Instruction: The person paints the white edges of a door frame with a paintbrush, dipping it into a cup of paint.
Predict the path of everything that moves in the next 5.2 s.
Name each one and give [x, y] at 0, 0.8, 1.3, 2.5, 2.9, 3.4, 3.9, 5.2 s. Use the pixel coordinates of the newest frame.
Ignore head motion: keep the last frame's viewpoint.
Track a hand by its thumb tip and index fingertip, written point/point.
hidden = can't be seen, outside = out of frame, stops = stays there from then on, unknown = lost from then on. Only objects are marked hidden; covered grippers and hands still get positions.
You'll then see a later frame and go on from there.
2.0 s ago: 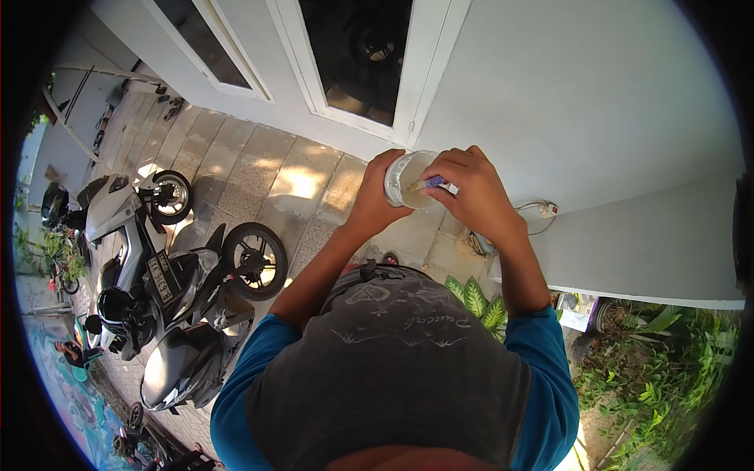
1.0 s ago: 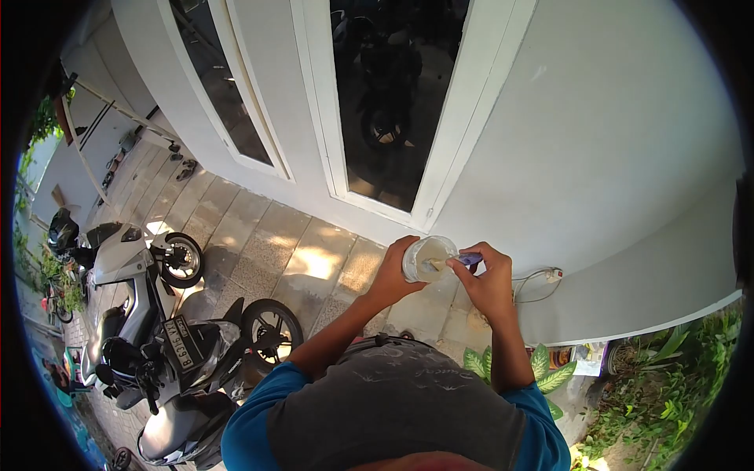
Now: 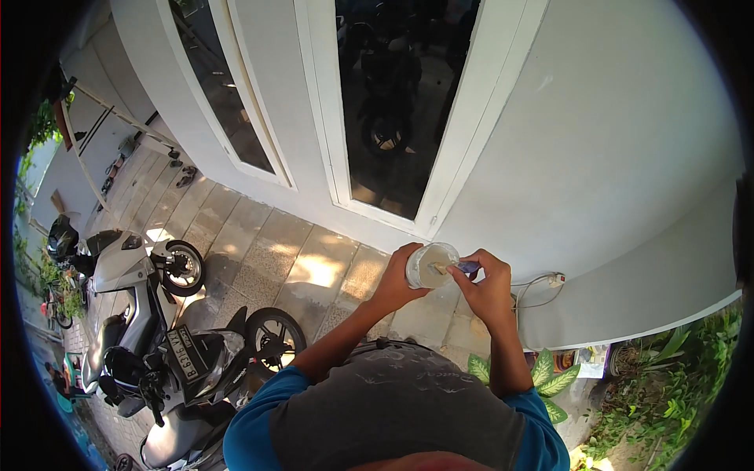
plastic cup of white paint: [431, 266] [423, 260] [413, 257] [427, 236] [444, 228] [442, 210] [406, 188] [394, 172]
wooden paintbrush with blue-tipped handle: [450, 268] [439, 262] [426, 259] [453, 228] [475, 229] [468, 223] [446, 225] [429, 229]
left hand: [430, 290]/[420, 248] [421, 285]/[413, 242] [410, 281]/[404, 238] [424, 257]/[423, 217] [444, 247]/[443, 210] [441, 229]/[446, 198] [401, 208]/[414, 186] [388, 192]/[408, 169]
right hand: [453, 267]/[465, 264] [438, 262]/[452, 260] [426, 260]/[440, 259] [452, 232]/[460, 228] [483, 229]/[485, 232] [485, 233]/[480, 232] [449, 238]/[447, 235] [432, 233]/[431, 233]

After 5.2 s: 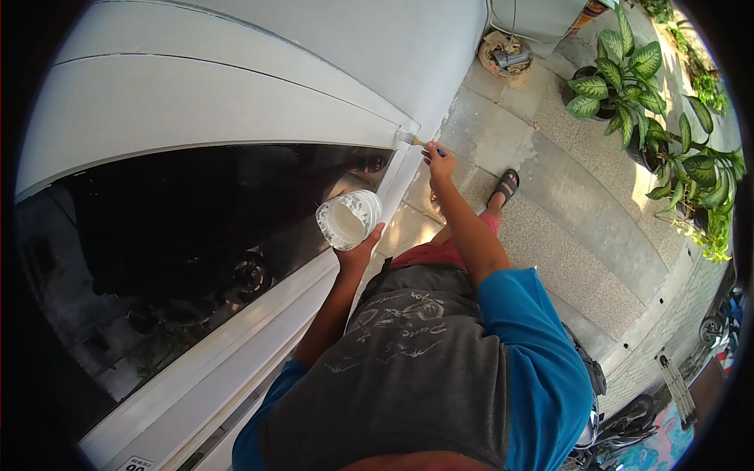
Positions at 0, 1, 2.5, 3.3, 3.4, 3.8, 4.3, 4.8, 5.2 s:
plastic cup of white paint: [349, 219] [343, 221] [339, 220] [335, 222] stops
wooden paintbrush with blue-tipped handle: [419, 142] [394, 142] [410, 151] [411, 156] [412, 154] [360, 147] [398, 146] [399, 141] [404, 138]
left hand: [381, 228]/[343, 196] [377, 229]/[337, 199] [373, 226]/[335, 201] [370, 227]/[331, 203] [371, 227]/[332, 203] [369, 225]/[331, 204] stops
right hand: [427, 140]/[425, 140] [407, 144]/[406, 141] [414, 154]/[418, 155] [414, 159]/[415, 162] [413, 159]/[417, 163] [383, 158]/[378, 159] [407, 150]/[404, 151] [410, 147]/[412, 150] [414, 143]/[411, 143]

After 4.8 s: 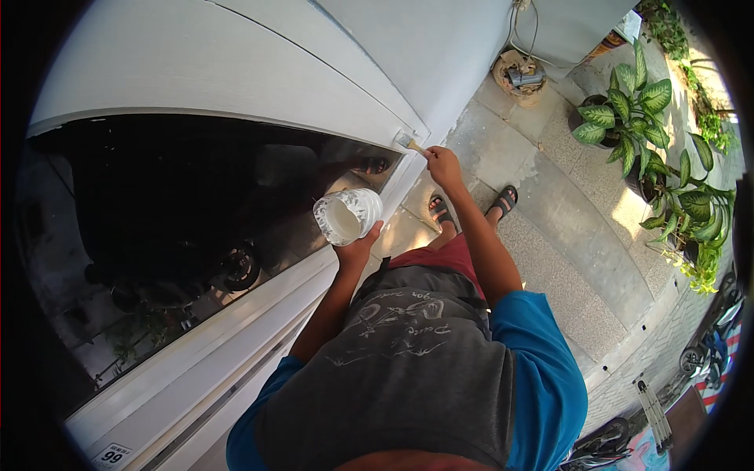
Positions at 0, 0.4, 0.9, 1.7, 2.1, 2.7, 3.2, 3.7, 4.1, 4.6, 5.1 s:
wooden paintbrush with blue-tipped handle: [415, 146] [419, 143] [413, 140] [409, 145] [423, 151] [407, 142] [409, 139] [421, 148] [412, 128] [414, 132] [428, 146]
right hand: [425, 153]/[425, 156] [429, 150]/[425, 149] [427, 146]/[428, 146] [425, 152]/[424, 152] [430, 156]/[429, 155] [422, 151]/[419, 149] [422, 150]/[416, 147] [431, 153]/[432, 153] [426, 138]/[422, 135] [430, 141]/[430, 139] [436, 148]/[437, 148]

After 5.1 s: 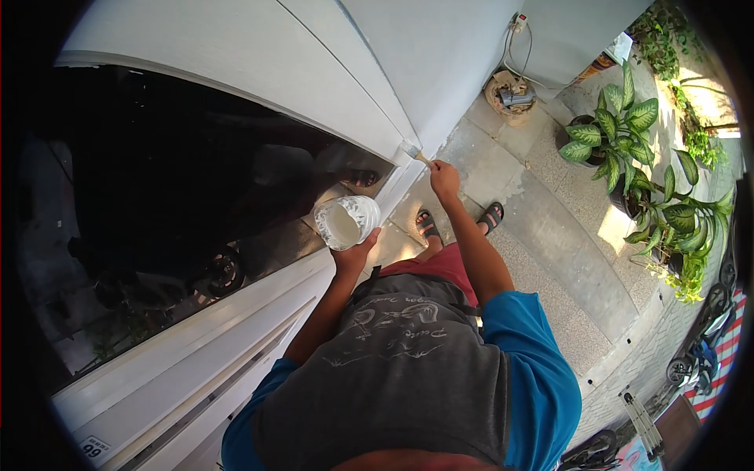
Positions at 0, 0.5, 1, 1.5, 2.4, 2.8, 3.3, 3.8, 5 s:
plastic cup of white paint: [345, 223] [347, 222] [373, 221] [448, 191] [514, 187] [517, 189] [522, 187] [521, 187] [492, 183]
wooden paintbrush with blue-tipped handle: [422, 158] [401, 144] [448, 154] [547, 170] [562, 198] [562, 201] [579, 216] [580, 212] [557, 199]
right hand: [429, 160]/[430, 160] [416, 155]/[413, 152] [462, 170]/[464, 168] [603, 182]/[612, 156] [564, 208]/[564, 187] [563, 212]/[562, 192] [581, 219]/[589, 203] [582, 220]/[588, 203] [579, 202]/[580, 186]

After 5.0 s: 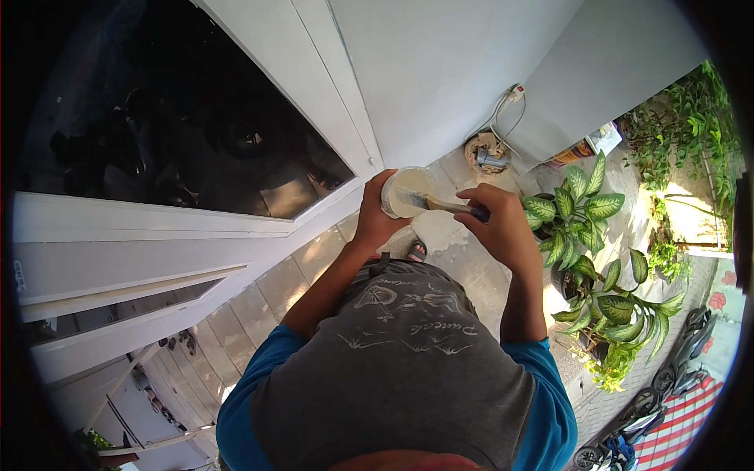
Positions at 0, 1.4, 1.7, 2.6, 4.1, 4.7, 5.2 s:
plastic cup of white paint: [408, 193] [299, 198] [299, 194] stops
wooden paintbrush with blue-tipped handle: [441, 205] [381, 161] [373, 123] [378, 157] [382, 153] [367, 121] [370, 141]
left hand: [413, 218]/[395, 174] [315, 216]/[297, 188] [315, 212]/[298, 184] [311, 213]/[298, 185] [315, 211]/[302, 181] stops
right hand: [460, 212]/[465, 201] [388, 168]/[388, 169] [380, 137]/[379, 136] [382, 163]/[382, 163] [386, 162]/[387, 160] [375, 136]/[374, 134] [377, 155]/[378, 155]

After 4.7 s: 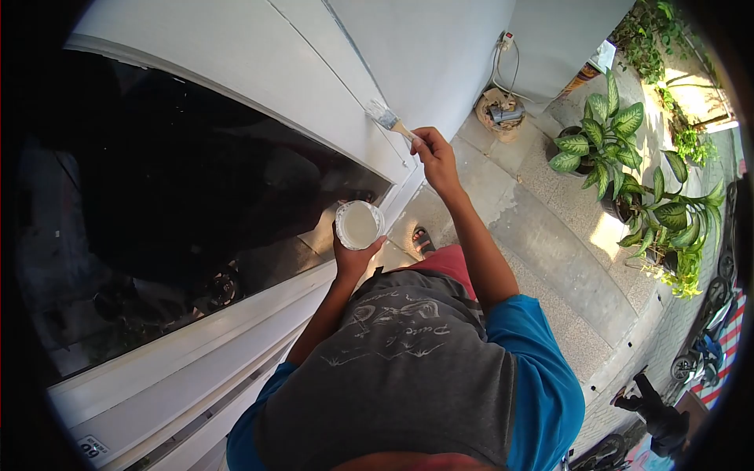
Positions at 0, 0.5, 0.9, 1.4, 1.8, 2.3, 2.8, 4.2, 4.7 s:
plastic cup of white paint: [359, 225] [357, 227] [357, 225] [359, 223] [360, 222] [363, 223] [361, 226] [369, 235] [407, 259]
wooden paintbrush with blue-tipped handle: [401, 128] [408, 148] [409, 151] [406, 134] [418, 163] [398, 124] [410, 152] [420, 164] [441, 163]
left hand: [382, 240]/[354, 214] [382, 243]/[352, 215] [381, 239]/[348, 211] [382, 238]/[349, 209] [383, 239]/[353, 212] [386, 240]/[357, 212] [385, 241]/[355, 214] [397, 246]/[353, 223] [438, 264]/[386, 252]
right hand: [417, 142]/[414, 139] [422, 159]/[421, 158] [418, 160]/[416, 159] [419, 147]/[417, 145] [423, 167]/[423, 167] [416, 139]/[412, 138] [423, 157]/[425, 156] [432, 173]/[431, 173] [455, 170]/[454, 172]

